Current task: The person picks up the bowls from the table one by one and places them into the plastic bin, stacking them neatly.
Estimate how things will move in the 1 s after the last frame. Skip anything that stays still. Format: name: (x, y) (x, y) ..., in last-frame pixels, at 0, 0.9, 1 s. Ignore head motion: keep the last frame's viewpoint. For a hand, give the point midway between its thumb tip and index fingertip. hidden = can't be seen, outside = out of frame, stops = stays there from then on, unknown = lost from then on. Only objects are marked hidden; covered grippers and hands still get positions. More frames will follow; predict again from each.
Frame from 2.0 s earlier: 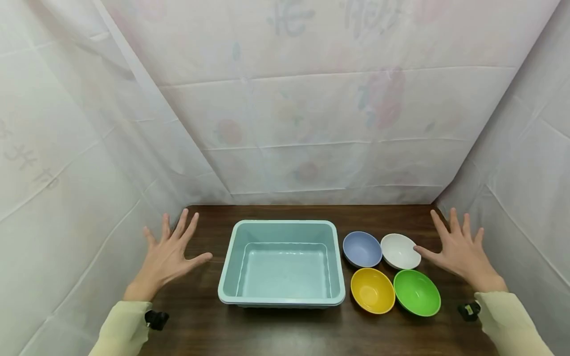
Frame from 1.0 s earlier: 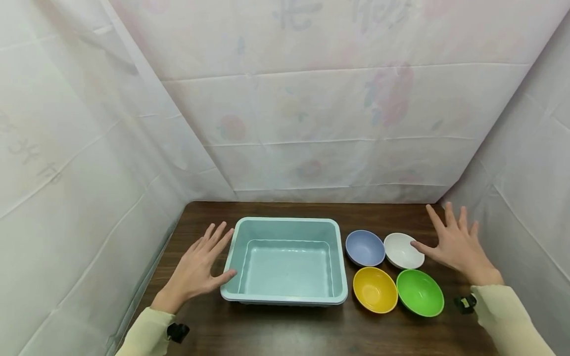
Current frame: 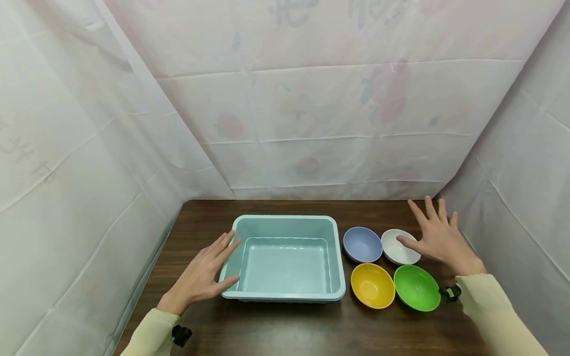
right hand: (398, 219) (383, 216) (380, 216)

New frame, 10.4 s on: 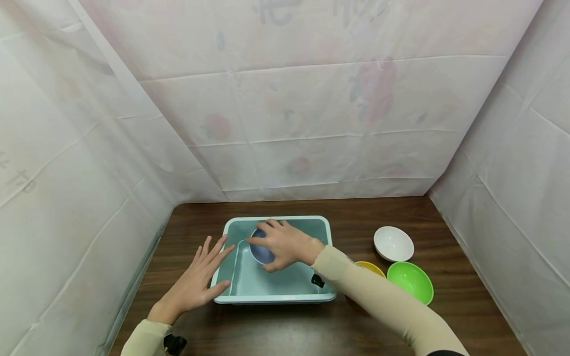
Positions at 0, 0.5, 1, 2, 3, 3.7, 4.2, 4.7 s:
blue bowl: (269, 246) (268, 249) (266, 254) (266, 259) stops
right hand: (246, 256) (244, 260) (244, 264) (245, 272) stops

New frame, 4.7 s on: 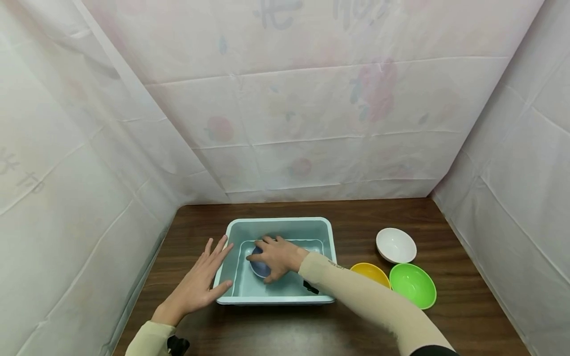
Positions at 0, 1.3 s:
right hand: (246, 272) (249, 258)

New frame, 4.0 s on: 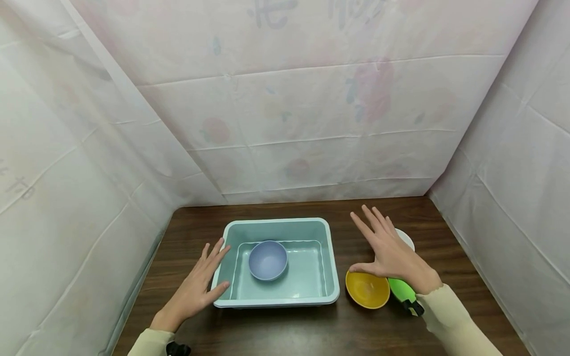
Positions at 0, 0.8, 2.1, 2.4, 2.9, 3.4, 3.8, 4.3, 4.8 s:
right hand: (344, 242) (348, 261) (345, 282) (344, 283) (342, 287) (342, 289) (342, 288) (341, 289) (341, 283)

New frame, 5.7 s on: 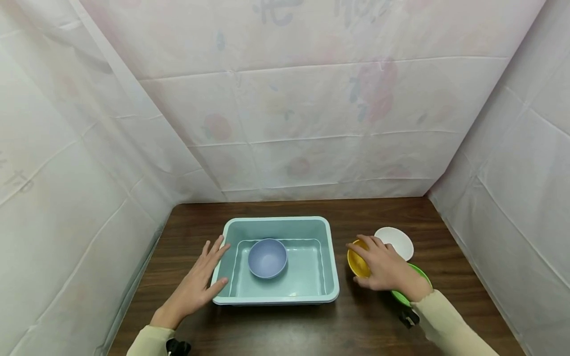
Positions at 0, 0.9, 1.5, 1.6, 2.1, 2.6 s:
yellow bowl: (369, 260) (364, 246) (361, 237) (360, 236) (352, 232) (342, 227)
right hand: (344, 262) (338, 248) (334, 239) (333, 237) (325, 234) (316, 231)

